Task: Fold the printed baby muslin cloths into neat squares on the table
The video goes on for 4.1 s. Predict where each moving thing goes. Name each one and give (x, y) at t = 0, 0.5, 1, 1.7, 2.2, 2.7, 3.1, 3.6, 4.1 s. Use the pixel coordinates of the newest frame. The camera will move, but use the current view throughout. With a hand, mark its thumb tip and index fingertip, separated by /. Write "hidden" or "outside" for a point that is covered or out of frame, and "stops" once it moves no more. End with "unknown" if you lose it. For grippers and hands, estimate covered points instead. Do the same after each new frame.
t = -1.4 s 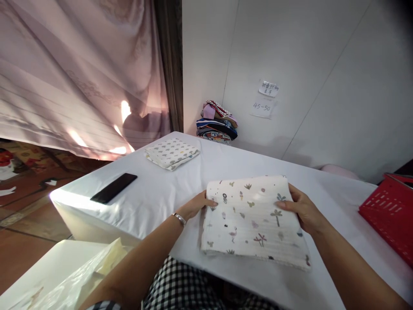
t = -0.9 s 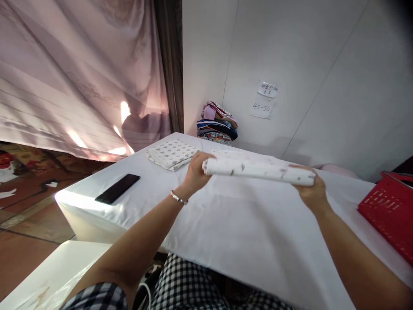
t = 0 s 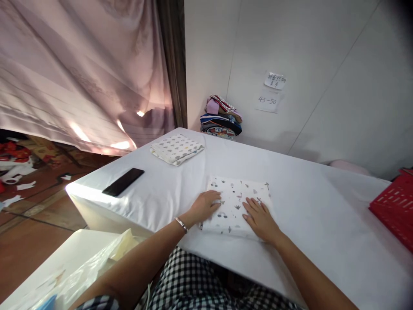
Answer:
left hand: (220, 204)/(223, 199) (225, 180)/(225, 178) (225, 181)/(226, 180) (222, 180)/(223, 179) (218, 179)/(221, 178) (217, 180)/(222, 179) (220, 178)/(220, 179) (218, 176)/(218, 177) (221, 175)/(222, 170)

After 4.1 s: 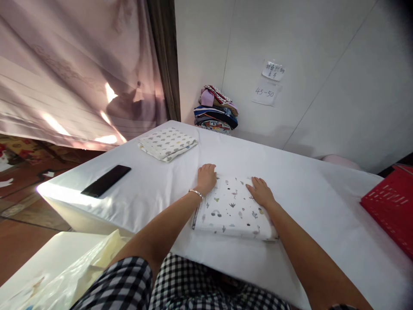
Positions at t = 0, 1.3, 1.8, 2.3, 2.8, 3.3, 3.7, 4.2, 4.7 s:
left hand: (214, 173)/(216, 167) (224, 187)/(221, 177) (218, 194)/(215, 183) (209, 193)/(205, 182) (204, 209)/(199, 208) (204, 208)/(199, 213) (201, 217)/(196, 221) (200, 215)/(194, 217) (201, 214)/(195, 220)
right hand: (248, 185)/(252, 178) (240, 201)/(241, 190) (240, 200)/(241, 190) (235, 211)/(236, 199) (238, 216)/(238, 204) stops

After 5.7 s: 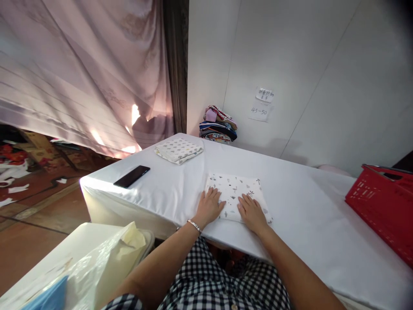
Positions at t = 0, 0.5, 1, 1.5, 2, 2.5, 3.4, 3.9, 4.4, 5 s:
right hand: (239, 206)/(238, 198) (261, 213)/(260, 204) (261, 208)/(262, 209) (262, 208)/(262, 209) (262, 213)/(260, 207) (262, 212)/(260, 208) (261, 213)/(259, 208) (259, 205)/(260, 203) (258, 202)/(260, 203) (260, 198)/(261, 200)

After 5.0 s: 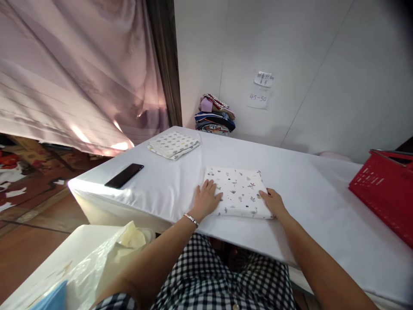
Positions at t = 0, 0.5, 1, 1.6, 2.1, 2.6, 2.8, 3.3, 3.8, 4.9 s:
white muslin cloth with palm and rainbow print: (236, 191) (234, 192) (243, 193) (242, 194) (252, 205) (254, 199) (253, 198) (252, 197) (257, 193) (258, 191)
left hand: (220, 193)/(218, 185) (211, 179)/(207, 173) (214, 183)/(209, 175) (221, 180)/(221, 175) (228, 198)/(225, 190) (234, 184)/(229, 182) (230, 183)/(229, 182) (230, 184)/(225, 186) (237, 189)/(229, 185) (244, 211)/(243, 204)
right hand: (261, 190)/(261, 192) (261, 202)/(267, 192) (274, 185)/(276, 177) (261, 192)/(260, 186) (278, 198)/(287, 195) (276, 192)/(280, 189) (273, 191)/(280, 187) (268, 193)/(279, 186) (274, 185)/(282, 182) (277, 221)/(274, 212)

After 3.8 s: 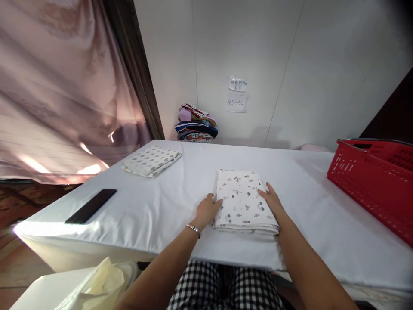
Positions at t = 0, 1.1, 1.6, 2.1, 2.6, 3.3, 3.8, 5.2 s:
white muslin cloth with palm and rainbow print: (243, 200) (241, 199) (241, 198) (241, 194) (226, 176) stops
left hand: (221, 200)/(214, 196) (229, 224)/(228, 216) (224, 215)/(219, 203) (226, 192)/(220, 186) (203, 182)/(201, 177) (220, 194)/(221, 191) (218, 190)/(220, 193) (216, 192)/(221, 191)
right hand: (259, 189)/(267, 183) (264, 228)/(260, 218) (268, 219)/(270, 206) (255, 193)/(262, 182) (247, 183)/(247, 179) (238, 193)/(234, 189) stops

